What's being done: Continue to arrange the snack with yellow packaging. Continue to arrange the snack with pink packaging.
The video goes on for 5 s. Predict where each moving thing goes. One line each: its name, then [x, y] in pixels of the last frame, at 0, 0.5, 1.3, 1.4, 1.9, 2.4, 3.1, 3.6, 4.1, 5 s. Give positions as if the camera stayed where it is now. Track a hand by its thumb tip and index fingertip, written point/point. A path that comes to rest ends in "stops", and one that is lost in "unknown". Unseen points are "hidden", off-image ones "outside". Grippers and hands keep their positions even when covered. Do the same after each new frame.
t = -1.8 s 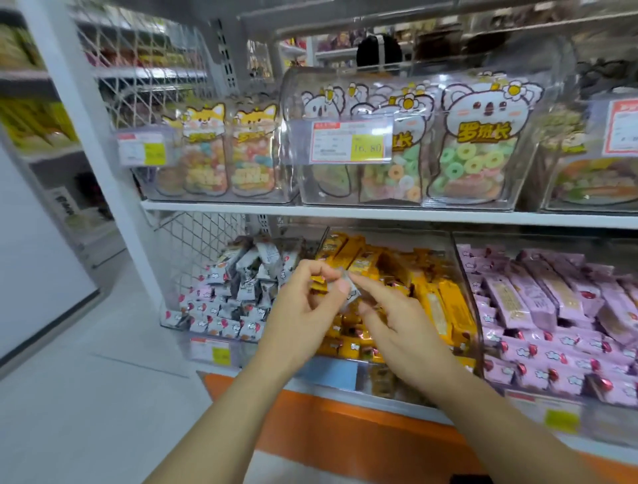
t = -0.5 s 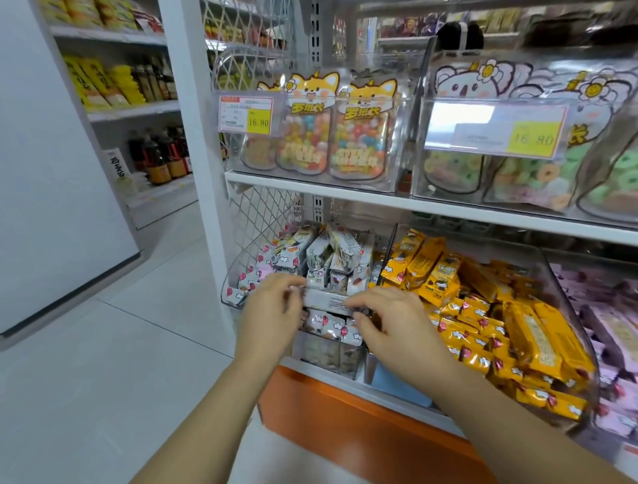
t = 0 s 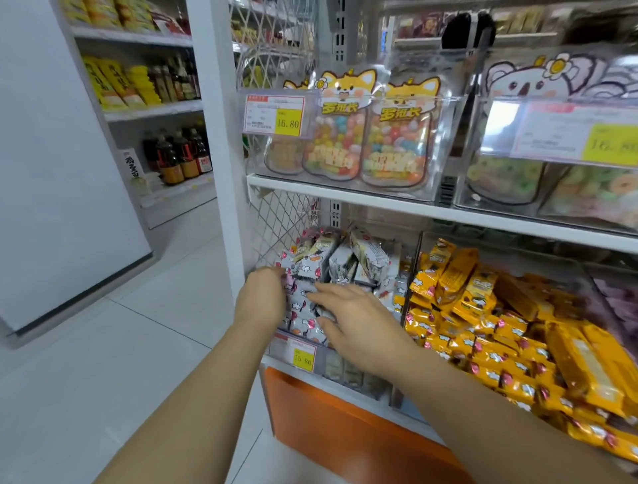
pink snack bar: [281, 280] [286, 279] [283, 264] [297, 273] [474, 315] outside outside hidden hidden hidden
yellow snack bar: [581, 365] [581, 365] [581, 365] [581, 365] [581, 365] [581, 365] [581, 365] [581, 365] [581, 365] [538, 334]
yellow snack bar: [621, 365] [621, 365] [621, 365] [621, 365] [621, 365] [621, 365] [621, 365] [621, 365] [622, 352] [578, 348]
left hand: [269, 285]/[283, 273] [264, 286]/[276, 265] [245, 242]/[259, 232] [255, 245]/[272, 236] [422, 272]/[439, 255] [601, 344]/[615, 335] outside/[637, 349] [559, 308]/[585, 282] [507, 293]/[547, 282] [497, 353]/[540, 342]
right hand: [317, 311]/[303, 283] [319, 311]/[303, 280] [320, 303]/[314, 265] [320, 302]/[322, 253] [491, 346]/[487, 307] outside outside outside/[625, 324] outside/[616, 334] [582, 382]/[566, 357]

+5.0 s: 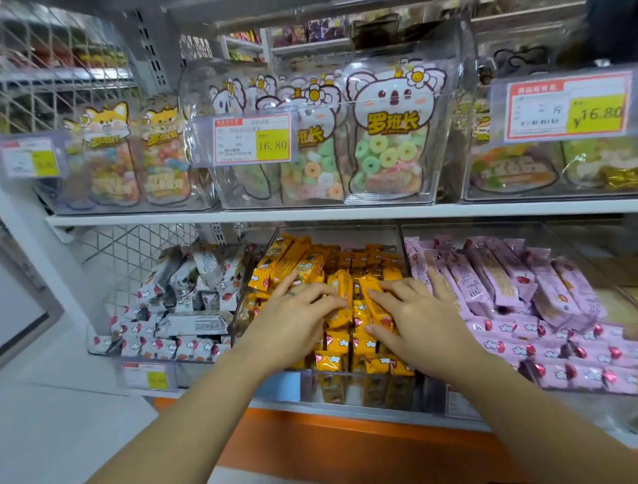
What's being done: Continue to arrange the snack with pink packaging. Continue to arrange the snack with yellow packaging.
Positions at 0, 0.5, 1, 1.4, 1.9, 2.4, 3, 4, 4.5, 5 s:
white cartoon snack bar: hidden hidden hidden hidden hidden [372, 250] [239, 291] [207, 301] [194, 306] [194, 306]
left hand: [319, 322]/[346, 303] [376, 236]/[380, 229] [385, 249]/[387, 244] [385, 242]/[392, 248] [386, 216]/[388, 223] [342, 232]/[351, 232] [187, 280]/[187, 267] [209, 308]/[219, 291] [296, 270]/[304, 257] [315, 251]/[316, 239]
right hand: [365, 327]/[374, 309] [408, 279]/[410, 252] [417, 273]/[419, 251] [419, 276]/[420, 256] [416, 277]/[417, 257] [397, 279]/[398, 243] [253, 307]/[247, 268] [236, 300]/[237, 277] [322, 268]/[324, 253] [335, 242]/[341, 235]

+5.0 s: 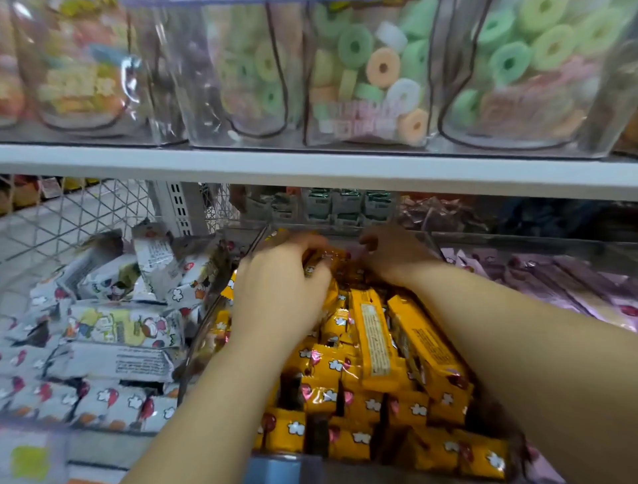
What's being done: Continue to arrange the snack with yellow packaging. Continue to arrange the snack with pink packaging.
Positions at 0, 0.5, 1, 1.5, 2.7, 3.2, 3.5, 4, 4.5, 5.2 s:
pink snack bar: hidden hidden [364, 232] [426, 265] hidden [583, 289] stops
bunch of yellow snack bars: [278, 267] [278, 267] [278, 267] [278, 267] [278, 267] [295, 264] [291, 266] [309, 270] [310, 277] [327, 271]
left hand: [330, 251]/[331, 235] [326, 249]/[327, 236] [326, 251]/[327, 238] [356, 272]/[360, 258] [559, 333]/[550, 307] [338, 319]/[333, 269] [326, 320]/[322, 263] [359, 322]/[366, 275] [279, 289]/[287, 245] [306, 314]/[301, 258]
right hand: [348, 246]/[353, 238] [366, 249]/[367, 251] [383, 213]/[372, 210] [416, 273]/[421, 253] [602, 327]/[584, 277] [396, 403]/[373, 321] [394, 337]/[387, 293] [370, 366]/[354, 310] [369, 324]/[357, 264] [339, 306]/[332, 293]

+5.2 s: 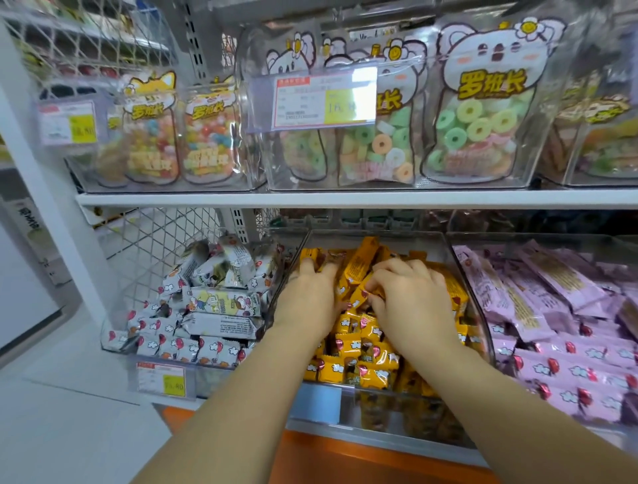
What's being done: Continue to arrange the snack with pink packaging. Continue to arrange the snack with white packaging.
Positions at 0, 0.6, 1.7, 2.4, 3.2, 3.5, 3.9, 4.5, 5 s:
white cartoon snack bar: hidden hidden hidden hidden hidden [335, 279] [315, 292] [208, 276] [217, 276]
bunch of yellow snack bars: [357, 265] [368, 270] [416, 270] [402, 264] [414, 265] stops
left hand: [341, 298]/[336, 256] [351, 292]/[351, 259] [418, 294]/[427, 250] [333, 289]/[349, 259] [312, 285]/[325, 274] [325, 255]/[328, 249] [278, 272]/[289, 272] [190, 312]/[187, 274] [215, 303]/[203, 269]
right hand: [365, 289]/[360, 281] [384, 301]/[373, 242] [416, 290]/[423, 239] [399, 289]/[375, 270] [381, 310]/[362, 285] [379, 309]/[361, 283] [323, 305]/[319, 259] [211, 284]/[216, 270] [286, 292]/[284, 274]

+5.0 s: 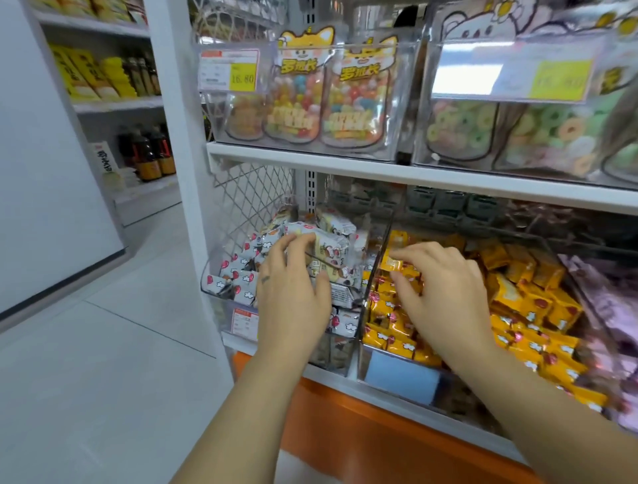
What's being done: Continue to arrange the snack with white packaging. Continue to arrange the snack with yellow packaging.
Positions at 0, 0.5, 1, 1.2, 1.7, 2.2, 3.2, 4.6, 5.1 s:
yellow snack bar: [395, 250] [395, 250] [396, 252] [395, 253] [416, 260] [472, 320] hidden hidden [467, 328]
pink snack bar: hidden hidden hidden hidden [406, 243] [406, 243] [393, 244] outside hidden
left hand: [322, 267]/[314, 233] [355, 251]/[332, 214] [360, 263]/[351, 231] [377, 281]/[383, 265] [376, 289]/[382, 281] [422, 302]/[432, 297] [378, 264]/[376, 259] [519, 307]/[520, 293] [490, 297]/[492, 285]
right hand: [394, 270]/[391, 252] [410, 274]/[404, 243] [400, 268]/[395, 267] [392, 279]/[388, 245] [442, 266]/[426, 237] [536, 321]/[517, 316] [410, 232]/[405, 241] outside [584, 305]/[564, 280]

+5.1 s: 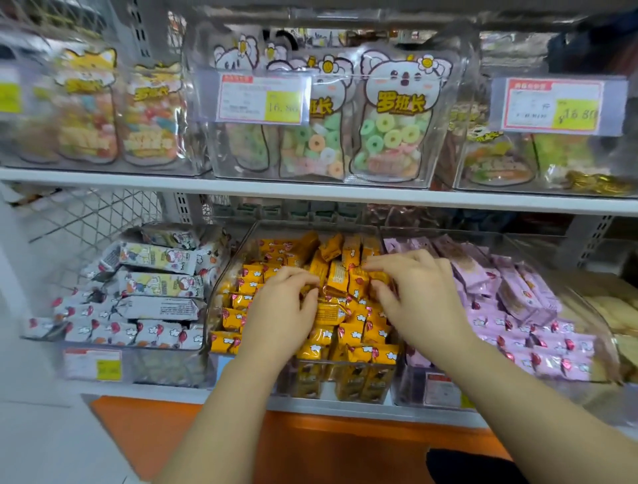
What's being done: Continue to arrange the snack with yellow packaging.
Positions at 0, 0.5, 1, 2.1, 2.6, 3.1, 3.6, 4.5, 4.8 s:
white cartoon snack bar: hidden hidden hidden hidden [289, 237] [277, 240] [198, 244] [164, 239] [164, 239]
bunch of yellow snack bars: [349, 254] [349, 254] [349, 254] [335, 257] [332, 258] [317, 262] [338, 254] [338, 254] [321, 260]
left hand: [315, 284]/[320, 273] [216, 249]/[227, 233] [208, 246]/[215, 228] [290, 243]/[292, 245] [279, 221]/[286, 227] [259, 230]/[266, 231] [135, 259]/[130, 243] [160, 295]/[151, 253] [216, 293]/[234, 274]
right hand: [373, 277]/[360, 260] [296, 262]/[278, 248] [263, 266]/[259, 240] [328, 259]/[325, 233] [326, 259]/[323, 235] [305, 264]/[301, 230] [207, 260]/[209, 236] [229, 266]/[231, 231] [316, 270]/[328, 240]

